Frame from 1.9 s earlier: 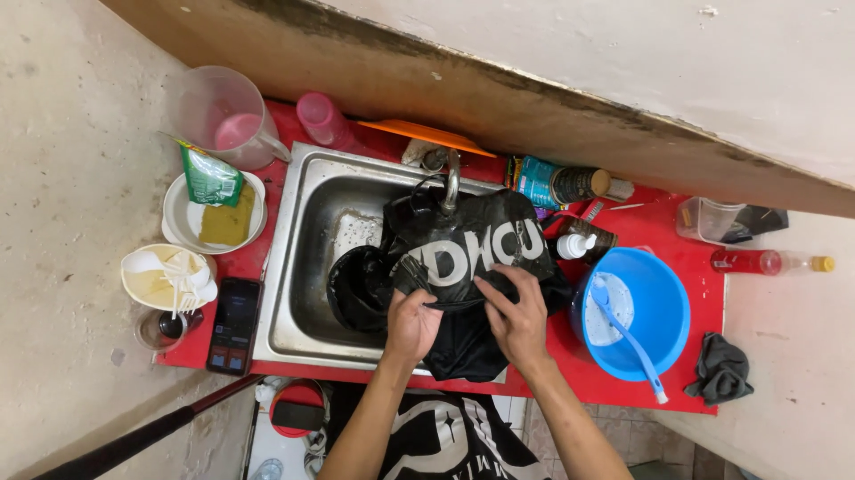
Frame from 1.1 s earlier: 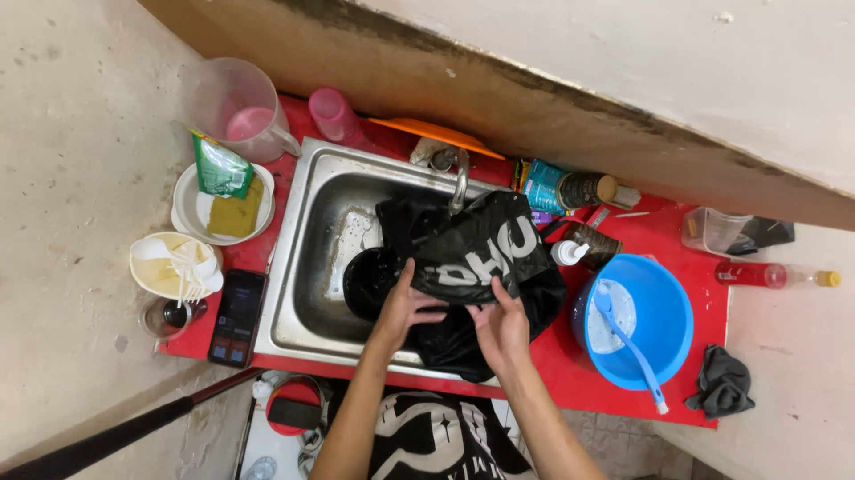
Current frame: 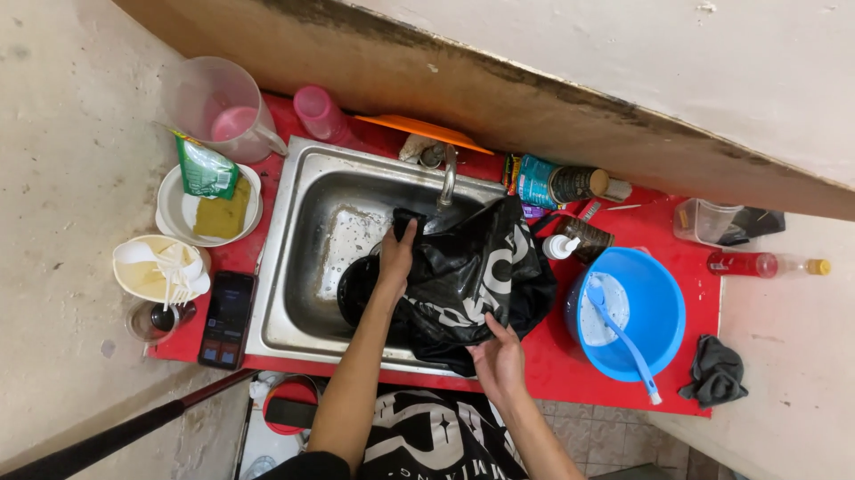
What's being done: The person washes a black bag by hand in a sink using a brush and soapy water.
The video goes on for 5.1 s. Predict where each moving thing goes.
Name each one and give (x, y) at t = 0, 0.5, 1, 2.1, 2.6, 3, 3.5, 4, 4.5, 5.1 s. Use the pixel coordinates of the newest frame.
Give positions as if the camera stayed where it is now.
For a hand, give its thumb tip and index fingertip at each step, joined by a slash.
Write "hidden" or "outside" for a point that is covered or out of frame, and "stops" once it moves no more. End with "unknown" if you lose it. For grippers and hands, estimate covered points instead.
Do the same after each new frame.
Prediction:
black bag with white lettering: (465, 283) (462, 282) (464, 286) (518, 290) (523, 325) (481, 307) (425, 272) (425, 274) (422, 291) (447, 279)
left hand: (413, 220)/(408, 218) (414, 233)/(402, 226) (418, 276)/(443, 262) (385, 251)/(381, 226) (448, 281)/(449, 259) (397, 266)/(400, 263) (403, 266)/(385, 250) (397, 247)/(389, 244) (384, 250)/(388, 250) (478, 365)/(439, 300)
right hand: (483, 318)/(494, 306) (479, 316)/(481, 314) (510, 313)/(523, 314) (606, 306)/(617, 299) (615, 356)/(629, 360) (519, 310)/(512, 288) (432, 204)/(436, 203) (433, 233)/(431, 235) (448, 283)/(439, 245) (503, 250)/(474, 212)

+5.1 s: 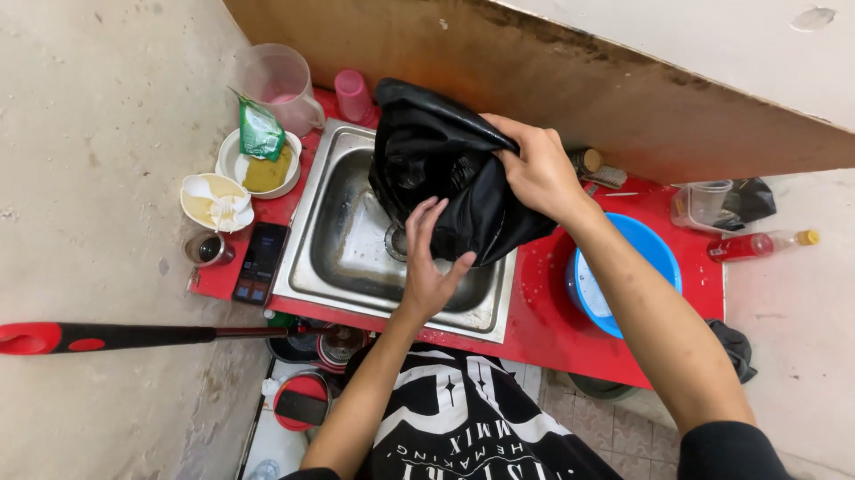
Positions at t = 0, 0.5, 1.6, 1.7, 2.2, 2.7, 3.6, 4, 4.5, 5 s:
black bag with white lettering: (450, 173) (435, 182) (429, 167) (441, 160) (483, 122) (528, 112) (528, 151) (526, 204) (520, 250) (522, 230)
left hand: (475, 253)/(444, 201) (449, 215)/(443, 205) (429, 170)/(434, 163) (430, 192)/(425, 183) (393, 212)/(380, 205) (390, 189)/(395, 177) (383, 168)/(387, 168) (416, 186)/(413, 189) (402, 226)/(399, 229) (412, 187)/(413, 193)
right hand: (495, 147)/(472, 113) (485, 162)/(466, 134) (487, 149)/(468, 116) (498, 134)/(480, 101) (567, 58)/(541, 25) (649, 38)/(630, 11) (669, 89)/(638, 60) (644, 157)/(637, 132) (632, 242)/(635, 226) (625, 233)/(633, 210)

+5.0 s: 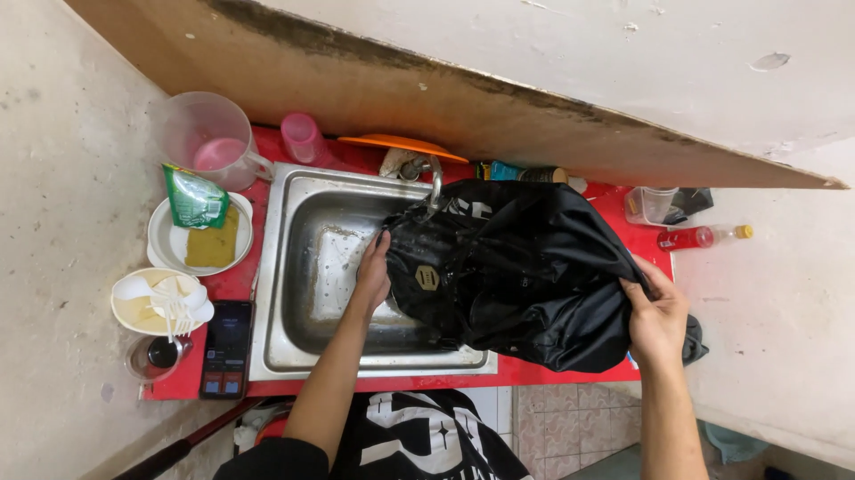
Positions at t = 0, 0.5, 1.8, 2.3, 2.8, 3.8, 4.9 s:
black bag with white lettering: (514, 273) (512, 262) (504, 297) (489, 305) (467, 324) (583, 269) (561, 233)
left hand: (386, 233)/(384, 233) (377, 209)/(384, 203) (404, 242)/(375, 225) (350, 236)/(360, 225) (353, 247)/(358, 241) (390, 287)/(402, 278) (372, 278)/(370, 278)
right hand: (622, 275)/(627, 253) (622, 273)/(630, 251) (602, 308)/(600, 285) (585, 309)/(579, 287) (555, 340)/(537, 321) (718, 188)/(733, 156) (724, 210)/(726, 189)

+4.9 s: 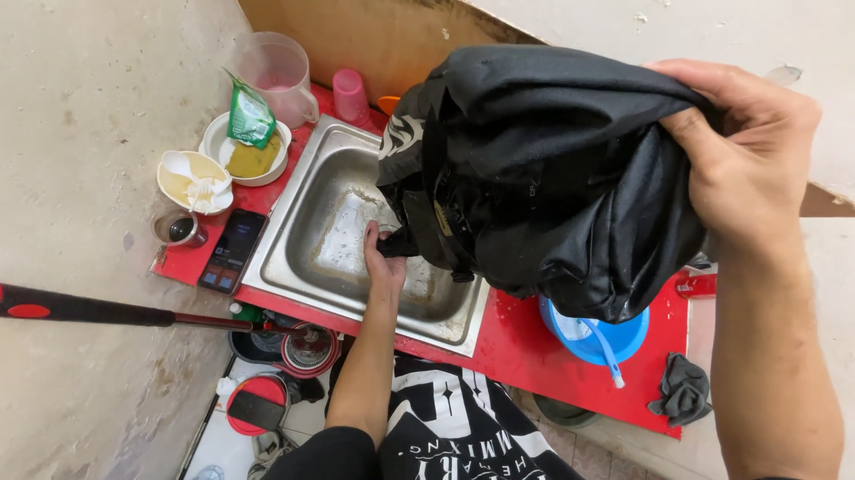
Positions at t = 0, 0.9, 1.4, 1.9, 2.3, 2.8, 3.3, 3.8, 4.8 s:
black bag with white lettering: (541, 180) (527, 207) (503, 208) (469, 203) (474, 188) (486, 192) (482, 176) (484, 173) (459, 159)
left hand: (373, 223)/(373, 225) (394, 224)/(370, 203) (407, 184)/(390, 164) (431, 215)/(408, 184) (340, 230)/(307, 155) (483, 134)/(477, 112) (443, 117)/(468, 96) (481, 131)/(497, 118) (470, 103)/(474, 45)
right hand: (650, 95)/(652, 74) (609, 120)/(588, 104) (585, 122)/(557, 110) (521, 99)/(503, 92) (534, 107)/(524, 101) (515, 113)/(533, 101) (585, 157)/(583, 149) (539, 166)/(550, 134) (533, 137)/(520, 97)

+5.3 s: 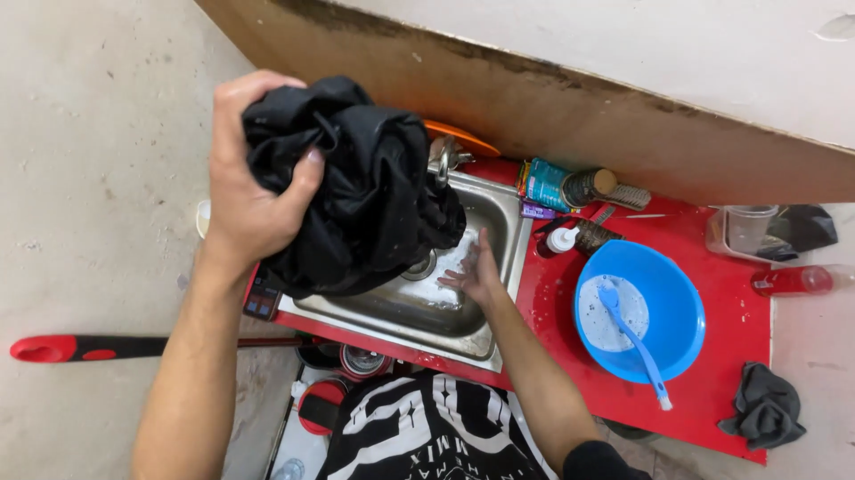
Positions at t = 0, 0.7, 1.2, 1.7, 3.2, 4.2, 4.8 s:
black bag with white lettering: (354, 189) (353, 268) (348, 265) (309, 223) (304, 263) (311, 245) (367, 238)
left hand: (312, 146)/(287, 92) (321, 221)/(288, 175) (314, 212)/(276, 168) (265, 187)/(210, 134) (218, 231)/(164, 207) (231, 206)/(190, 186) (313, 204)/(280, 187)
right hand: (484, 228)/(472, 243) (430, 221)/(433, 228) (464, 210)/(450, 223) (482, 221)/(447, 223) (426, 177)/(405, 187) (439, 188)/(438, 212) (395, 260)/(394, 255)

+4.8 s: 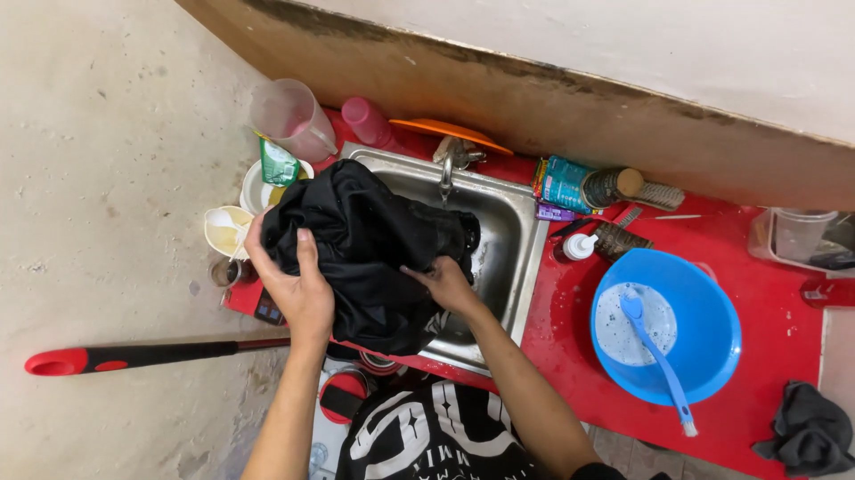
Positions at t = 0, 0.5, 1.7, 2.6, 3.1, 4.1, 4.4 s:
black bag with white lettering: (367, 253) (382, 241) (320, 248) (294, 256) (312, 250) (340, 229) (380, 259)
left hand: (302, 229)/(268, 211) (309, 211)/(281, 201) (233, 241)/(194, 215) (166, 274)/(129, 253) (193, 266)/(165, 245) (247, 251)/(221, 235) (304, 268)/(283, 242)
right hand: (401, 271)/(401, 264) (454, 210)/(444, 222) (440, 270)/(445, 252) (448, 267)/(442, 267) (461, 235)/(447, 249) (444, 221)/(443, 227) (453, 257)/(461, 259)

